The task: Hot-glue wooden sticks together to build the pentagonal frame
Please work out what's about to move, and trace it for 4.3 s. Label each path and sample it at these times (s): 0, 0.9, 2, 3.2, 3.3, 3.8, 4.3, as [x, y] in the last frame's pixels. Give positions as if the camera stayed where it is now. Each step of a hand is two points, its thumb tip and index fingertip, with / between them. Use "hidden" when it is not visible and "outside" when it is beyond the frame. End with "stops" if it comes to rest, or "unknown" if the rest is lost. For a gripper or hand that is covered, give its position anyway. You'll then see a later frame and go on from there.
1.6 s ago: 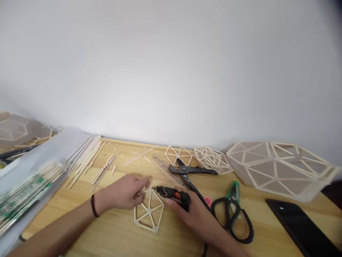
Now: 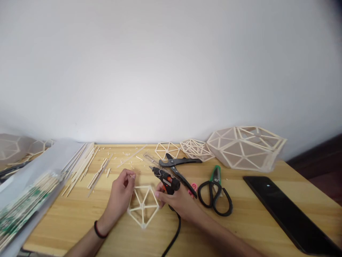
black hot glue gun: [167, 179] [166, 182] [181, 172] [183, 174] [184, 174] [183, 172] [172, 177]
long translucent glue stick: [133, 155] [131, 151] [173, 140] [176, 156] [176, 157] [174, 158] [161, 156]
left hand: [136, 174]/[135, 178] [124, 156]/[121, 160] [165, 162]/[165, 165] [165, 185]/[167, 193] [166, 186]/[168, 195] [158, 172]/[153, 178] [167, 164]/[164, 163]
right hand: [151, 192]/[158, 194] [154, 187]/[163, 195] [169, 171]/[169, 180] [166, 173]/[173, 182] [165, 175]/[172, 182] [167, 171]/[172, 178] [159, 180]/[166, 191]

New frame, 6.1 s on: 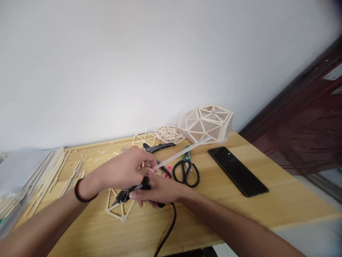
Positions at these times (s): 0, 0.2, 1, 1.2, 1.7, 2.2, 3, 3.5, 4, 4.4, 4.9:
black hot glue gun: [134, 191] [132, 190] [142, 176] [145, 176] [157, 170] [150, 176] [148, 182] [144, 185] [143, 185] [144, 184] [143, 182]
small spoked wooden stick frame: [120, 205] [120, 205] [120, 205] [120, 205] [120, 179] [114, 174] stops
long translucent glue stick: [181, 153] [183, 156] [193, 168] [182, 167] [182, 162] [177, 168] [178, 185] [168, 193] [169, 193] [173, 191] [175, 189]
right hand: [127, 198]/[141, 202] [129, 200]/[140, 204] [134, 182]/[140, 184] [135, 183]/[143, 185] [145, 175]/[152, 170] [140, 181]/[147, 185] [145, 186]/[148, 187] [142, 188]/[144, 189] [143, 188]/[145, 188] [143, 186]/[146, 188] [140, 183]/[145, 185]

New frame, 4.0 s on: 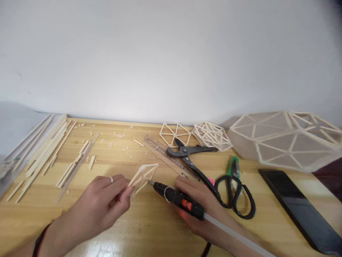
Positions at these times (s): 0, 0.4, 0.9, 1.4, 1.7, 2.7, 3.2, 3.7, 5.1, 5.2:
black hot glue gun: [178, 199] [179, 197] [180, 194] [181, 192] [191, 178] [194, 184] [190, 192] [190, 194] [184, 197] [182, 199]
small spoked wooden stick frame: [143, 177] [142, 178] [144, 179] [141, 178] [134, 170] [137, 176] [133, 175] [134, 176] [137, 180] [137, 180]
long translucent glue stick: [239, 237] [247, 236] [256, 236] [271, 227] [263, 193] [248, 185] [265, 205] [266, 215] [256, 224] [255, 224]
left hand: [129, 186]/[128, 197] [129, 186]/[128, 198] [131, 188]/[124, 203] [128, 180]/[119, 199] [122, 172]/[111, 193] [123, 175]/[116, 198] [121, 174]/[111, 198] [121, 176]/[103, 195] [123, 183]/[112, 202] [124, 183]/[113, 202]
right hand: [176, 201]/[185, 207] [175, 199]/[186, 207] [172, 194]/[184, 202] [168, 194]/[184, 200] [189, 172]/[182, 191] [175, 191]/[186, 202] [169, 196]/[179, 204] [176, 198]/[179, 205] [172, 195]/[184, 207] [174, 199]/[186, 210]

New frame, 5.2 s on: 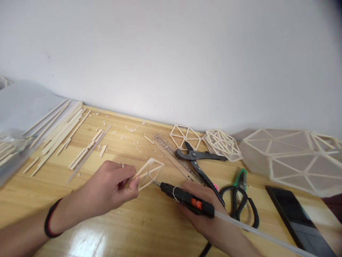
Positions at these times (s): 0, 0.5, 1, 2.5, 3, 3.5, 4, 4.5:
black hot glue gun: [188, 199] [188, 181] [165, 158] [172, 167] [168, 167] stops
small spoked wooden stick frame: [148, 173] [139, 160] [135, 146] stops
long translucent glue stick: [263, 235] [301, 241] [249, 174] [225, 182] [221, 189] [231, 198] [237, 193] [239, 190]
left hand: [135, 174]/[123, 190] [129, 157]/[115, 169] [122, 140]/[113, 147] [133, 147]/[123, 158] stops
right hand: [178, 198]/[191, 210] [175, 183]/[175, 185] [159, 157]/[164, 171] [160, 166]/[169, 180] [156, 169]/[169, 181] [157, 167]/[170, 178] [158, 165]/[171, 177] [159, 165]/[172, 177]

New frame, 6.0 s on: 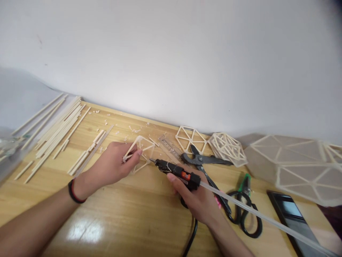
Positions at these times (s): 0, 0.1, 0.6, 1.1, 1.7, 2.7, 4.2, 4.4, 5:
black hot glue gun: [178, 173] [179, 173] [177, 173] [177, 174] [176, 173] [175, 174] [191, 194] [190, 196] [197, 201]
small spoked wooden stick frame: [140, 153] [140, 153] [140, 152] [140, 152] [140, 152] [139, 152] [163, 168] stops
long translucent glue stick: [259, 214] [260, 216] [259, 216] [259, 216] [260, 216] [269, 222] [315, 234] [323, 255] [294, 255]
left hand: [140, 150]/[130, 163] [140, 150]/[130, 163] [140, 150]/[130, 162] [141, 149]/[129, 162] [141, 149]/[129, 162] [140, 149]/[129, 162] [166, 173]/[145, 180] [162, 172]/[143, 180] [161, 175]/[145, 185]
right hand: [168, 172]/[174, 184] [167, 172]/[175, 185] [166, 173]/[178, 187] [166, 173]/[178, 187] [166, 173]/[177, 186] [166, 173]/[176, 186] [183, 196]/[191, 208] [181, 198]/[193, 209] [186, 200]/[199, 214]

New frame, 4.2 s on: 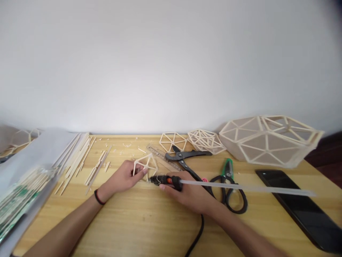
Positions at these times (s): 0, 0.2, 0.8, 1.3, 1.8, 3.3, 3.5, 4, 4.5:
black hot glue gun: [167, 181] [168, 184] [172, 186] [171, 187] [175, 185] [178, 179] [175, 186] stops
long translucent glue stick: [246, 188] [254, 201] [230, 204] [228, 205] [230, 204] [236, 193] [234, 199] [230, 192] [230, 189]
right hand: [160, 184]/[169, 192] [161, 186]/[172, 194] [163, 186]/[175, 196] [163, 187]/[175, 196] [164, 186]/[176, 195] [168, 179]/[180, 189] [166, 188]/[176, 195] [165, 185]/[178, 194] [166, 189]/[172, 192]

